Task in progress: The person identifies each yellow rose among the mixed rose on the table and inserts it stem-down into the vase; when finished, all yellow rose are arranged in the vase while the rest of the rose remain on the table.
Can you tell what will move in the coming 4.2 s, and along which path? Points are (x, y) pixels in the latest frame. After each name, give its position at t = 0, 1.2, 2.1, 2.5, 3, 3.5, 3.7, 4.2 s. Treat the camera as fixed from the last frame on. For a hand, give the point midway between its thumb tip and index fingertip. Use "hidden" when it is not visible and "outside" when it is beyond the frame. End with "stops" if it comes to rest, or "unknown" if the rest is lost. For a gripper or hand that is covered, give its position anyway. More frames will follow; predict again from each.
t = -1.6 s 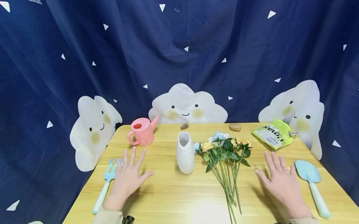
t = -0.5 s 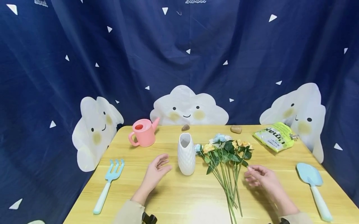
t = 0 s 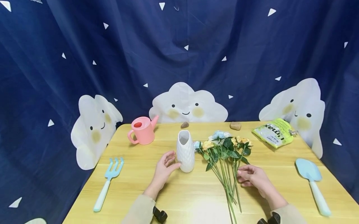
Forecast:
yellow rose: (234, 170) (233, 170) (236, 170) (239, 168) (243, 163) (234, 149) (230, 144) (216, 130)
right hand: (238, 172) (232, 174) (235, 172) (238, 169) (244, 163) (234, 149) (229, 145) (215, 133)

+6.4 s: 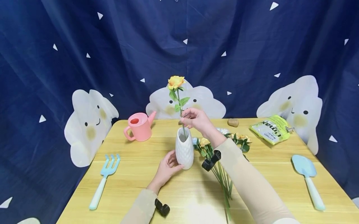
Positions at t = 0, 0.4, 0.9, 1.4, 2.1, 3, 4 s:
yellow rose: (181, 114) (178, 121) (177, 124) (179, 130) (180, 137) stops
right hand: (180, 118) (177, 124) (176, 128) (178, 129) (189, 130) (213, 138) (240, 163)

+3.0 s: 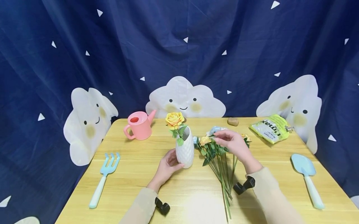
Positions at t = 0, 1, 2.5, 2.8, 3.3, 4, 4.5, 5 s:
yellow rose: (236, 161) (236, 161) (242, 159) (248, 154) (243, 143) (226, 130) (210, 114) (202, 92)
right hand: (214, 137) (240, 162) (241, 157) (247, 152) (241, 141) (223, 126) (209, 114) (199, 94)

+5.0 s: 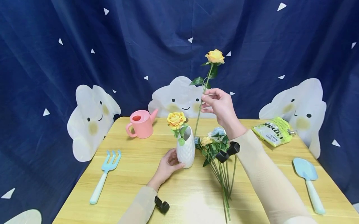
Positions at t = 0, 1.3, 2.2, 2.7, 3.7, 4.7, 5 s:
yellow rose: (204, 93) (191, 85) (185, 107) (183, 113) (184, 113) (186, 117) (185, 118)
right hand: (202, 94) (190, 87) (182, 109) (182, 117) (182, 113) (184, 119) (184, 120)

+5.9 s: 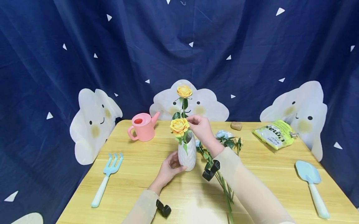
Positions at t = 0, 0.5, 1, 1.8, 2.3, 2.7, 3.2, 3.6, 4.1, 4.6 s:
yellow rose: (238, 153) (238, 153) (238, 153) (238, 153) (238, 153) (238, 153) (236, 166) (238, 166) (246, 163) (246, 158)
right hand: (184, 122) (187, 128) (199, 133) (226, 150) (239, 164) (237, 167) (235, 167) (237, 167) (246, 163) (246, 157)

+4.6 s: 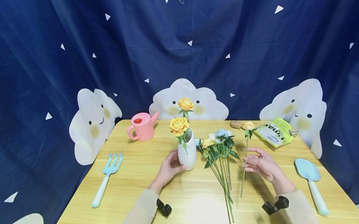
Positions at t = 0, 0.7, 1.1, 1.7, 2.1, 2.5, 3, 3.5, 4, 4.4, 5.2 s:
yellow rose: (246, 157) (232, 145) (222, 137) (217, 117) (214, 102) (210, 97) (198, 108) (196, 115) (195, 121) (192, 126) (189, 133)
right hand: (246, 156) (232, 142) (222, 134) (218, 116) (216, 101) (208, 97) (197, 107) (194, 115) (193, 122) (191, 128) (208, 139)

